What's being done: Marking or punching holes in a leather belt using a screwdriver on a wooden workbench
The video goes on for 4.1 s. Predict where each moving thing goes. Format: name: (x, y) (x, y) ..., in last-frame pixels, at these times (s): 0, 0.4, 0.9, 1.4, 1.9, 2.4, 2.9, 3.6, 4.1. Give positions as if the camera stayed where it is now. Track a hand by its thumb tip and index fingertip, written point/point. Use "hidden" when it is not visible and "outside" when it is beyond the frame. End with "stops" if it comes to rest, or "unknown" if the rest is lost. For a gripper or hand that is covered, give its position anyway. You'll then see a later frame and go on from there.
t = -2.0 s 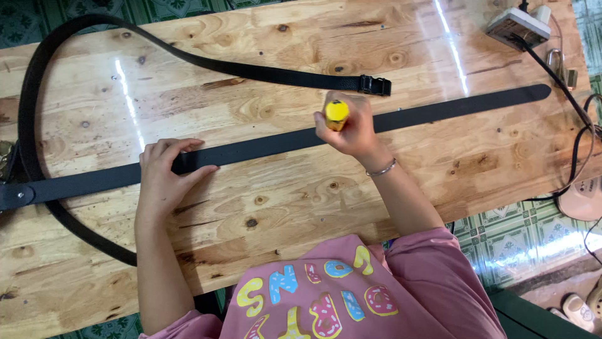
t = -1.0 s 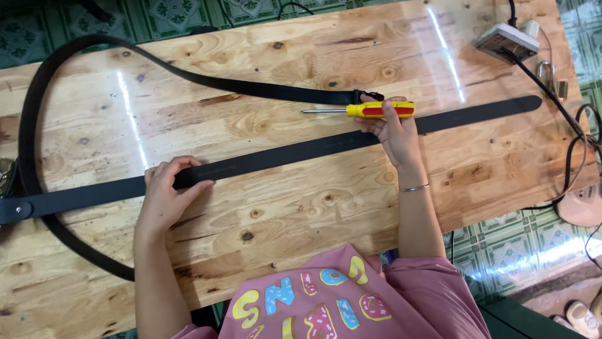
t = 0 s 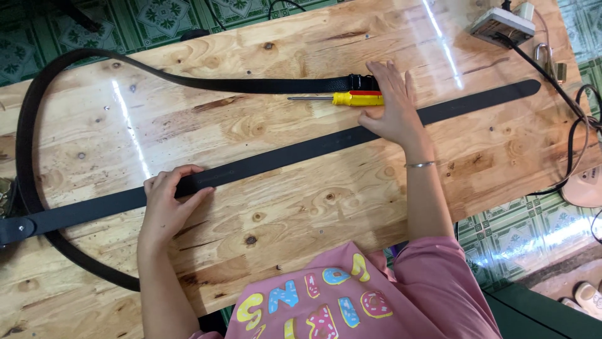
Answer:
yellow and red screwdriver: (348, 98) (346, 100) (342, 102) (339, 98) (343, 103) (339, 95) (342, 95) (356, 89) (361, 91)
left hand: (211, 190)/(202, 172) (212, 192)/(201, 172) (211, 194)/(201, 173) (208, 193)/(200, 173) (211, 193)/(202, 173) (208, 192)/(202, 172) (210, 194)/(201, 173) (214, 186)/(198, 166) (316, 143)/(317, 128)
right hand: (365, 115)/(367, 65) (362, 112)/(347, 66) (353, 111)/(349, 72) (352, 111)/(344, 90) (355, 119)/(348, 70) (354, 104)/(349, 75) (358, 105)/(373, 72) (361, 104)/(379, 65) (376, 97)/(380, 76)

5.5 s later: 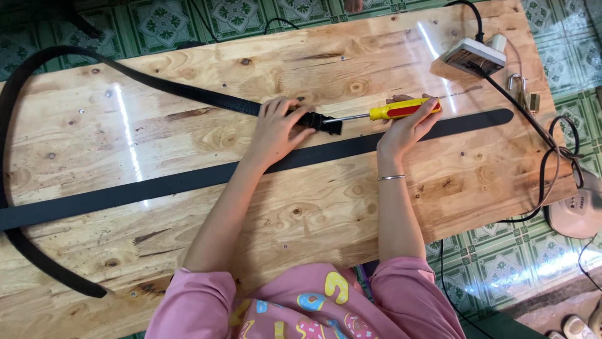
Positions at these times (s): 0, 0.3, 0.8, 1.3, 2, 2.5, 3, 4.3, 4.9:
yellow and red screwdriver: (389, 111) (387, 113) (385, 115) (381, 112) (364, 115) (404, 109) (385, 111) (362, 139) (371, 136)
left hand: (315, 128)/(309, 109) (310, 127)/(307, 110) (311, 126)/(310, 112) (310, 127)/(306, 112) (319, 131)/(312, 117) (318, 128)/(324, 115) (317, 132)/(315, 119) (310, 133)/(309, 119) (311, 133)/(309, 118)
right hand: (434, 103)/(425, 96) (433, 105)/(424, 98) (421, 100)/(420, 103) (394, 97)/(373, 109) (374, 98)/(360, 111) (425, 95)/(400, 103) (402, 96)/(377, 109) (350, 131)/(351, 129) (361, 127)/(362, 128)

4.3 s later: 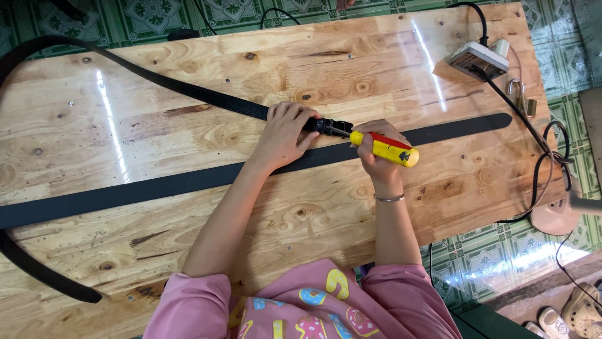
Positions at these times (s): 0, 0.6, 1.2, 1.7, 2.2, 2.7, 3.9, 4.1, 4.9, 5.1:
yellow and red screwdriver: (374, 144) (383, 141) (390, 115) (383, 99) stops
left hand: (317, 134)/(316, 119) (318, 134)/(316, 118) (316, 133)/(317, 115) (319, 136)/(318, 120) (317, 128)/(318, 115) (316, 124)/(318, 112) (317, 136)/(320, 121) (318, 135)/(321, 121) (317, 128)/(319, 110) (315, 127)/(316, 104)
right hand: (362, 135)/(362, 133) (373, 131)/(373, 131) (384, 104)/(391, 98) (383, 114)/(389, 95) (323, 139)/(327, 110) (331, 127)/(335, 108) (341, 127)/(327, 116) (340, 129)/(327, 117) (327, 134)/(332, 104) (330, 134)/(340, 97)

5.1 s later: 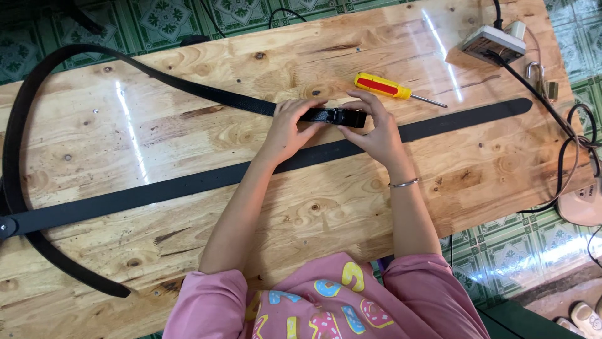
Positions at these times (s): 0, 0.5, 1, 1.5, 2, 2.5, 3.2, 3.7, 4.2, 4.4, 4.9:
black belt with black buckle: (75, 49) (75, 48) (76, 49) (72, 50) (59, 53) (59, 53) (66, 51) (61, 50) (63, 47) stops
left hand: (325, 122)/(325, 99) (323, 126)/(326, 104) (324, 124)/(328, 109) (322, 126)/(325, 109) (319, 127)/(322, 109) (322, 125)/(321, 108) (318, 120)/(321, 108) (327, 127)/(334, 109) (326, 128)/(327, 112) (326, 127)/(328, 114) (326, 127)/(328, 116)
right hand: (340, 128)/(349, 90) (341, 133)/(345, 93) (339, 132)/(346, 92) (334, 131)/(340, 95) (328, 131)/(335, 101) (327, 126)/(338, 100) (327, 127)/(338, 100) (327, 127)/(337, 99) (325, 128)/(344, 91) stops

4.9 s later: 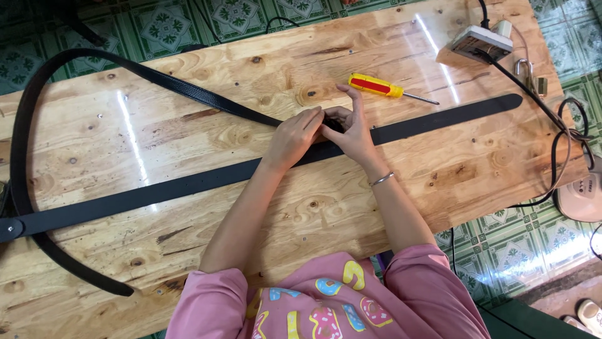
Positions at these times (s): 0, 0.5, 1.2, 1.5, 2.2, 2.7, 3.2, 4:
yellow and red screwdriver: (388, 89) (388, 89) (388, 89) (388, 89) (380, 96) (383, 95) (374, 103) (358, 140)
left hand: (322, 125)/(323, 114) (319, 120)/(323, 92) (307, 120)/(313, 101) (308, 119)/(314, 102) (309, 118)/(313, 106) (305, 115)/(314, 108) (313, 122)/(315, 118) (313, 123)/(317, 118)
right hand: (319, 127)/(337, 87) (330, 115)/(344, 85) (337, 110)/(341, 104) (335, 110)/(336, 106) (366, 99)/(376, 83) (374, 94)/(381, 89) (386, 92)/(381, 88) (348, 150)/(354, 130)

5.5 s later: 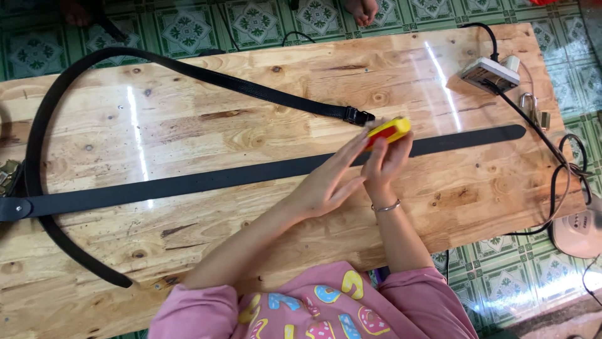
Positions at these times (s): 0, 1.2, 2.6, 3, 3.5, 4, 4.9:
yellow and red screwdriver: (383, 135) (404, 138) (391, 141) (392, 140) (403, 139) (400, 141) (390, 141)
left hand: (363, 179)/(371, 140) (308, 162)/(305, 164) stops
right hand: (377, 138)/(389, 122) (408, 123)/(418, 119) (393, 126)/(403, 124) (394, 126)/(404, 124) (405, 125)/(418, 124) (409, 130)/(418, 125) (391, 127)/(402, 126)

